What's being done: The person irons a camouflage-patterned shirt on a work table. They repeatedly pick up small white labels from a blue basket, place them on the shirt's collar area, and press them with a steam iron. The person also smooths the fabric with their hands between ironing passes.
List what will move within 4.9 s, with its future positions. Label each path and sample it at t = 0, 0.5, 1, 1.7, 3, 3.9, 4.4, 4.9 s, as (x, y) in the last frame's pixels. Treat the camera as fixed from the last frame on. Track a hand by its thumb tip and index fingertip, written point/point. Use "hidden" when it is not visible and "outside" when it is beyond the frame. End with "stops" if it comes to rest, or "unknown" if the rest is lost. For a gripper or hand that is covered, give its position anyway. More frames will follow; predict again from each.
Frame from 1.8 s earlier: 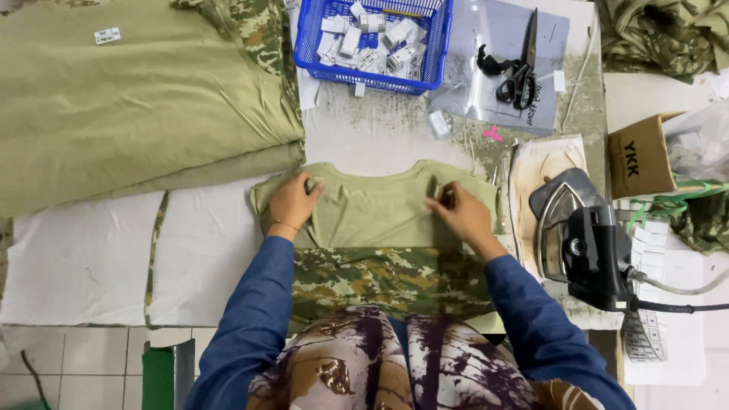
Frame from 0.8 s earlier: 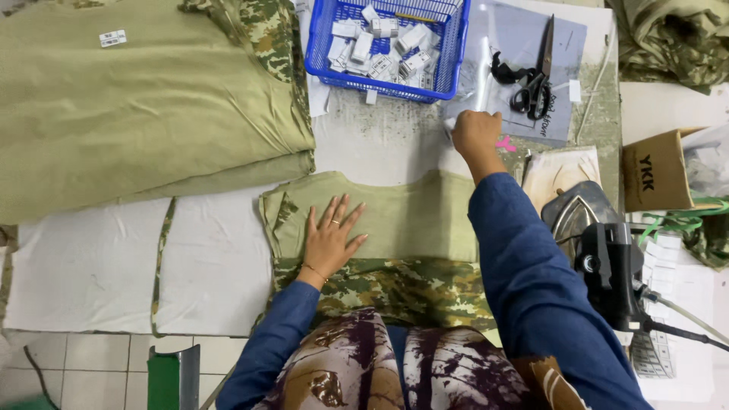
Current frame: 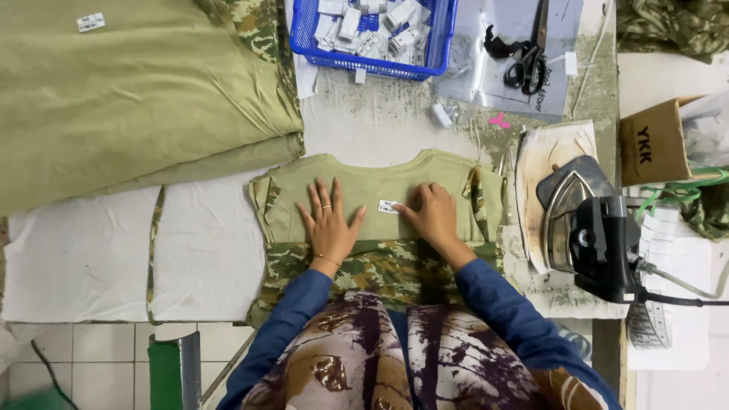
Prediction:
black steam iron: (595, 240) (595, 240) (602, 245) (377, 202) (594, 233) stops
olive and camouflage shirt: (385, 271) (385, 271) (385, 271) (385, 271) (384, 264) (387, 212) (379, 207) (379, 207)
left hand: (364, 210)/(336, 181) (371, 206)/(336, 169) (323, 192)/(302, 169) (291, 195)/(275, 175) (399, 294)/(395, 279) (315, 179)/(305, 174) (368, 215)/(370, 188) (359, 208)/(345, 178)
right hand: (397, 209)/(416, 200) (391, 201)/(411, 193) (594, 192)/(625, 199) (343, 214)/(339, 181) (409, 287)/(411, 285) (459, 177)/(464, 173) (444, 109)/(452, 99) (462, 105)/(472, 99)

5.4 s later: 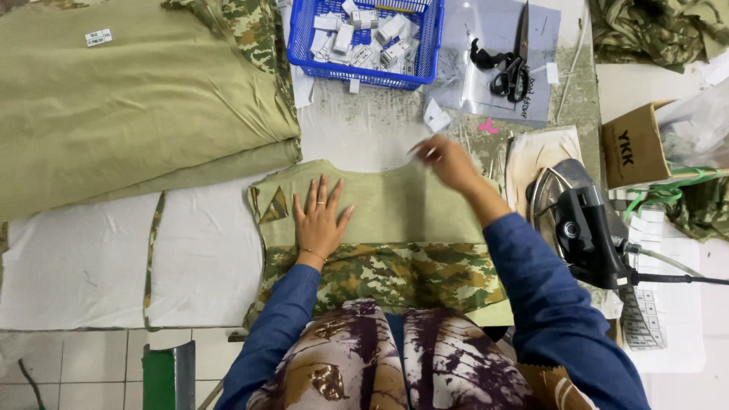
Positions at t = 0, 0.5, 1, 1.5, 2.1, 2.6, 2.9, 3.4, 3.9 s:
black steam iron: (581, 231) (581, 231) (581, 231) (583, 231) (388, 211) (545, 213) (574, 233) stops
olive and camouflage shirt: (385, 273) (385, 273) (385, 273) (385, 273) (385, 273) (378, 274) (379, 274) (379, 270) (378, 226)
small white label: (415, 150) (375, 206) stops
left hand: (352, 209)/(341, 182) (358, 207)/(328, 178) (362, 214)/(328, 176) (317, 199)/(296, 176) (298, 201)/(277, 182) (374, 283)/(367, 281) (372, 256)/(361, 263) (330, 257)/(332, 250) (303, 226)/(301, 218)
right hand: (427, 167)/(416, 151) (386, 209)/(400, 195) (382, 210)/(398, 200) (563, 181)/(605, 175) (354, 224)/(359, 192) (527, 171)/(552, 172) (533, 200)/(581, 177) (413, 290)/(417, 271) (470, 222)/(464, 212)

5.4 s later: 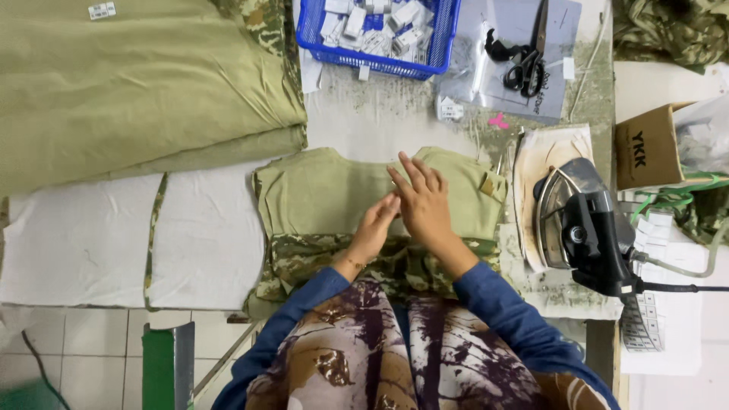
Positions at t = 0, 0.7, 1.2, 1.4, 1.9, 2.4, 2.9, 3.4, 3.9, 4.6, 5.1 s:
black steam iron: (584, 233) (584, 233) (584, 233) (584, 233) (586, 225) (366, 205) (587, 217) (598, 234) stops
olive and camouflage shirt: (390, 263) (390, 263) (390, 263) (390, 263) (390, 263) (390, 263) (383, 263) (386, 253) (388, 205) (378, 199) (378, 199)
left hand: (401, 195)/(400, 184) (378, 212)/(359, 194) (366, 207)/(328, 169) (367, 208)/(328, 170) (317, 194)/(296, 170) (298, 190)/(281, 175) (371, 270)/(369, 265) (350, 244)/(355, 224) (318, 170)/(306, 168) (333, 180)/(316, 154) (341, 187)/(325, 161)
right hand: (399, 195)/(387, 170) (394, 204)/(393, 197) (391, 206)/(413, 196) (390, 205)/(414, 196) (589, 186)/(616, 194) (329, 217)/(337, 190) (588, 170)/(616, 182) (436, 240)/(430, 224) (477, 170)/(477, 165) (462, 100)/(462, 95) (456, 118)/(458, 107)

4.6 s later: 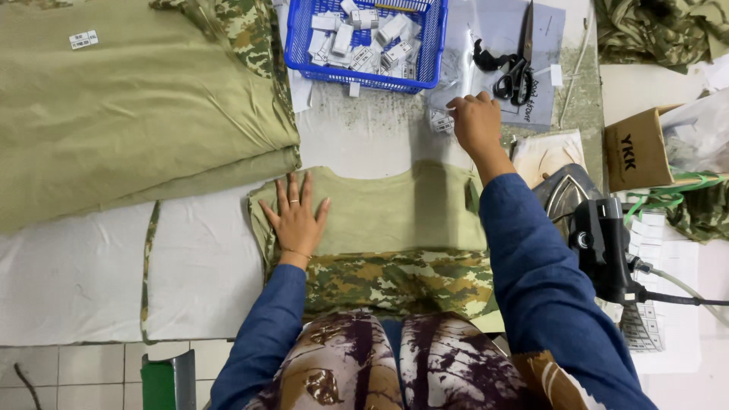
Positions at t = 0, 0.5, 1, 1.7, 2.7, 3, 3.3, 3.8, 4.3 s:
black steam iron: (595, 241) (595, 241) (595, 241) (595, 241) (595, 241) (596, 244) (574, 231) (381, 217) (574, 238)
left hand: (327, 201)/(308, 176) (335, 209)/(318, 183) (334, 209)/(316, 183) (354, 218)/(328, 192) (368, 220)/(331, 183) (316, 205)/(295, 181) (311, 205)/(290, 181) (293, 208)/(273, 188) (363, 275)/(361, 280)
right hand: (452, 114)/(451, 109) (446, 132)/(448, 121) (445, 127)/(444, 120) (389, 226)/(403, 211) (386, 220)/(404, 208) (562, 186)/(603, 186) (576, 194)/(601, 197) (347, 229)/(351, 200) (574, 202)/(599, 203)

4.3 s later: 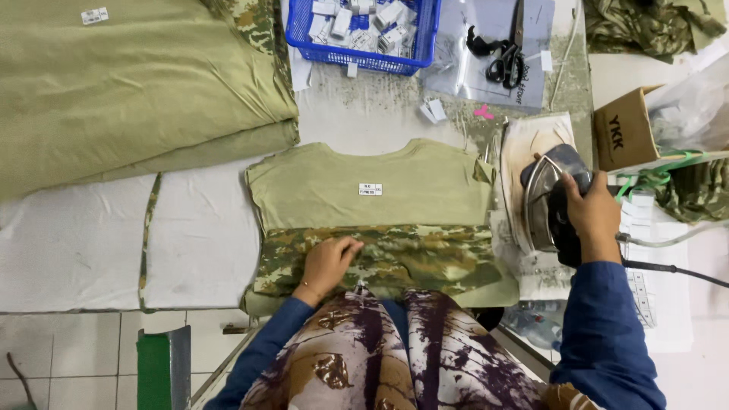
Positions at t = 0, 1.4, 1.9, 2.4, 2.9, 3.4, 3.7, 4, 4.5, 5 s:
black steam iron: (566, 213) (572, 210) (572, 210) (572, 210) (572, 210) (572, 210) (572, 210) (568, 201) (372, 186) (573, 205)
olive and camouflage shirt: (378, 254) (371, 193) stops
left hand: (359, 245)/(358, 252) (378, 203)/(381, 175) (327, 173)/(310, 154) (378, 180)/(377, 164) (362, 189)/(327, 154) (363, 195)/(328, 155) (351, 185)/(326, 155) (305, 175)/(286, 153) (288, 179)/(276, 164) (367, 253)/(363, 257)
right hand: (564, 175)/(588, 177) (431, 110)/(445, 101) (446, 91)/(447, 91) (383, 185)/(379, 172) (383, 193)/(397, 180) (382, 189)/(400, 178) (429, 182)/(442, 164) (571, 166)/(598, 170) (339, 196)/(345, 167) (579, 161)/(604, 170)

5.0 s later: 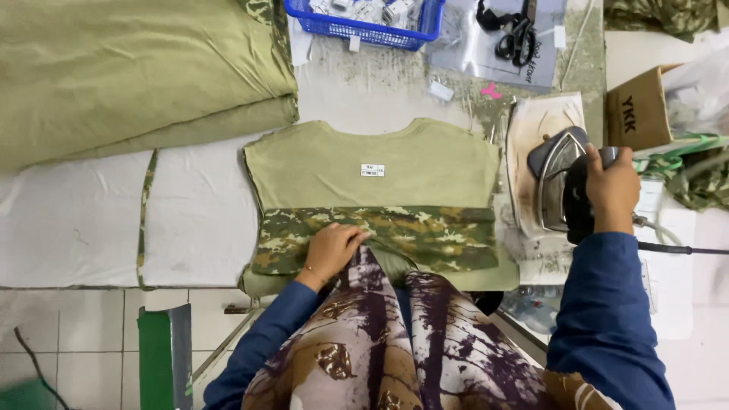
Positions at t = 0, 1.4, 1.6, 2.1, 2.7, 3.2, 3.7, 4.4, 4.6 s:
olive and camouflage shirt: (378, 237) (376, 174) (377, 170) stops
small white label: hidden hidden hidden hidden (446, 80) (420, 102) (379, 174) (378, 166) (378, 166)
left hand: (366, 236)/(362, 240) (307, 149)/(299, 145) (315, 142)/(304, 140) (344, 158)/(346, 131) (359, 170)/(357, 142) (365, 157)/(364, 142) (380, 177)/(376, 154) (365, 168)/(331, 135) (364, 172)/(330, 132)
right hand: (587, 146)/(613, 156) (442, 139)/(447, 133) (433, 138)/(448, 141) (440, 72)/(444, 68) (451, 76)/(453, 69) (420, 103)/(428, 95) (385, 174)/(385, 175) (386, 167)/(393, 162) (387, 165)/(401, 161)

